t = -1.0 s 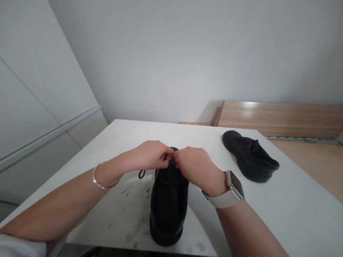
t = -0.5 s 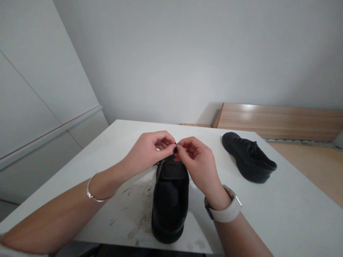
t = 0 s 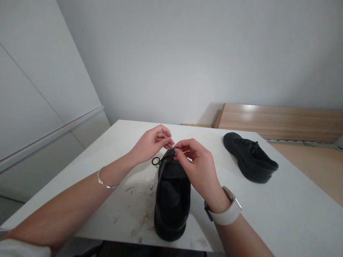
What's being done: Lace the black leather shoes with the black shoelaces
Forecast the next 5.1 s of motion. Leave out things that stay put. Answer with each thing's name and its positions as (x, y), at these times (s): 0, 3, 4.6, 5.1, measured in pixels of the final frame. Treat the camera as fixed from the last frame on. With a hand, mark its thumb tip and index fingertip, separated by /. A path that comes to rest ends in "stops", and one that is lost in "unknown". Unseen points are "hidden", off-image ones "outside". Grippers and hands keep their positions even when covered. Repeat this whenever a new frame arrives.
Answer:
black leather shoe: (173, 192) (164, 185) stops
black shoelace: (170, 152) (162, 118) hidden (170, 157)
left hand: (172, 141)/(170, 139) (179, 172)/(180, 161) unknown

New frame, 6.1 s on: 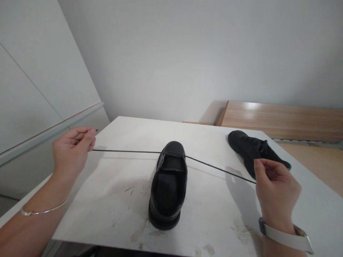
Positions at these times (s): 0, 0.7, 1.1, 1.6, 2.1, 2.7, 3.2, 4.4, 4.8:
left hand: (99, 134)/(94, 132) (105, 139)/(105, 136) (108, 140)/(108, 138) (110, 140)/(110, 139) (130, 145)/(131, 145) (161, 154)/(161, 157) (163, 153)/(162, 156) (161, 157)/(163, 158) (160, 157)/(162, 159)
right hand: (255, 162)/(256, 163) (250, 163)/(250, 163) stops

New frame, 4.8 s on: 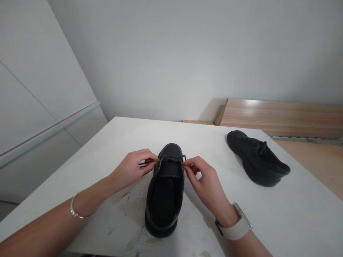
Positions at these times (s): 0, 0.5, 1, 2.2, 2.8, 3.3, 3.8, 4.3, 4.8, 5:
black shoelace: (171, 158) (171, 158) (172, 159) (154, 175) (157, 159) (167, 165) (169, 162) stops
left hand: (157, 162)/(160, 164) (156, 162)/(159, 163) (162, 164)/(164, 161) (137, 65)/(137, 72) (172, 113)/(170, 109) (122, 121)/(125, 128) (112, 140)/(117, 138) (121, 153)/(124, 152) (126, 156)/(128, 155) (127, 157)/(129, 157)

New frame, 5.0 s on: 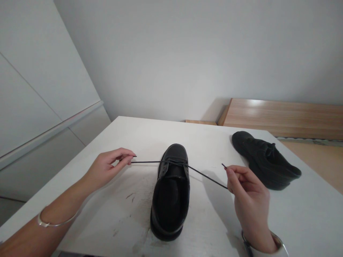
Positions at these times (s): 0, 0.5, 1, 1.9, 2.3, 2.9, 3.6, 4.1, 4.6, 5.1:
left hand: (132, 158)/(133, 157) (132, 158)/(135, 154) (133, 158)/(138, 155) (158, 164)/(162, 167) (157, 165)/(160, 168) (157, 164)/(161, 166) (153, 166)/(157, 169) (154, 167)/(159, 170) (159, 171)/(164, 167) (162, 171)/(164, 174)
right hand: (226, 170)/(226, 172) (224, 171)/(224, 173) (216, 172)/(216, 173) (190, 170)/(188, 173) (190, 170)/(189, 172) (191, 170)/(189, 173) (185, 169)/(185, 174) (184, 169)/(183, 174) (186, 172)/(180, 172) (185, 179)/(177, 164)

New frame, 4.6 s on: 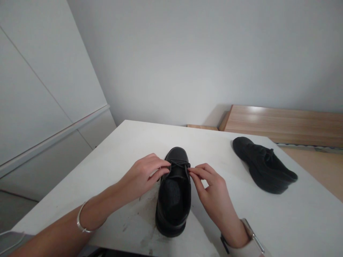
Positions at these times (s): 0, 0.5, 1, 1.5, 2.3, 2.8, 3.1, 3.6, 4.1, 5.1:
black leather shoe: (174, 191) (174, 191) (174, 191) (171, 198) stops
black shoelace: (178, 164) (179, 165) (177, 164) (176, 165) (181, 170) (175, 172) (174, 170) (174, 170) (175, 170) (177, 172)
left hand: (167, 171)/(171, 167) (169, 171)/(170, 174) (171, 169)/(169, 174) (170, 136)/(170, 140) (186, 156)/(188, 153) (152, 141)/(151, 140) (145, 152)/(145, 154) (160, 177)/(164, 179) (164, 177)/(168, 179) (166, 182)/(168, 187)
right hand: (191, 172)/(186, 172) (191, 178)/(182, 165) (190, 170)/(182, 173) (187, 148)/(183, 151) (186, 149)/(186, 145) (228, 162)/(226, 160) (228, 165)/(227, 162) (196, 175)/(195, 169) (193, 176)/(191, 172) (197, 182)/(184, 181)

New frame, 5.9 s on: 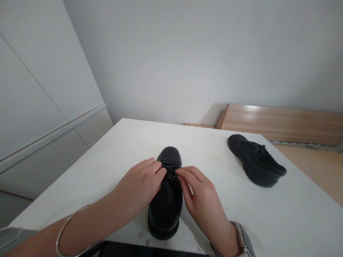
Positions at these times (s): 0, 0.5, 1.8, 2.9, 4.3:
black leather shoe: (166, 193) (167, 185) stops
left hand: (158, 176)/(161, 180) (163, 168)/(163, 172) (174, 165)/(173, 172) (164, 169)/(162, 173) (169, 171)/(174, 174)
right hand: (181, 178)/(172, 172) (183, 173)/(174, 173) (166, 158)/(159, 158) (189, 166)/(185, 169) (181, 171)/(177, 171)

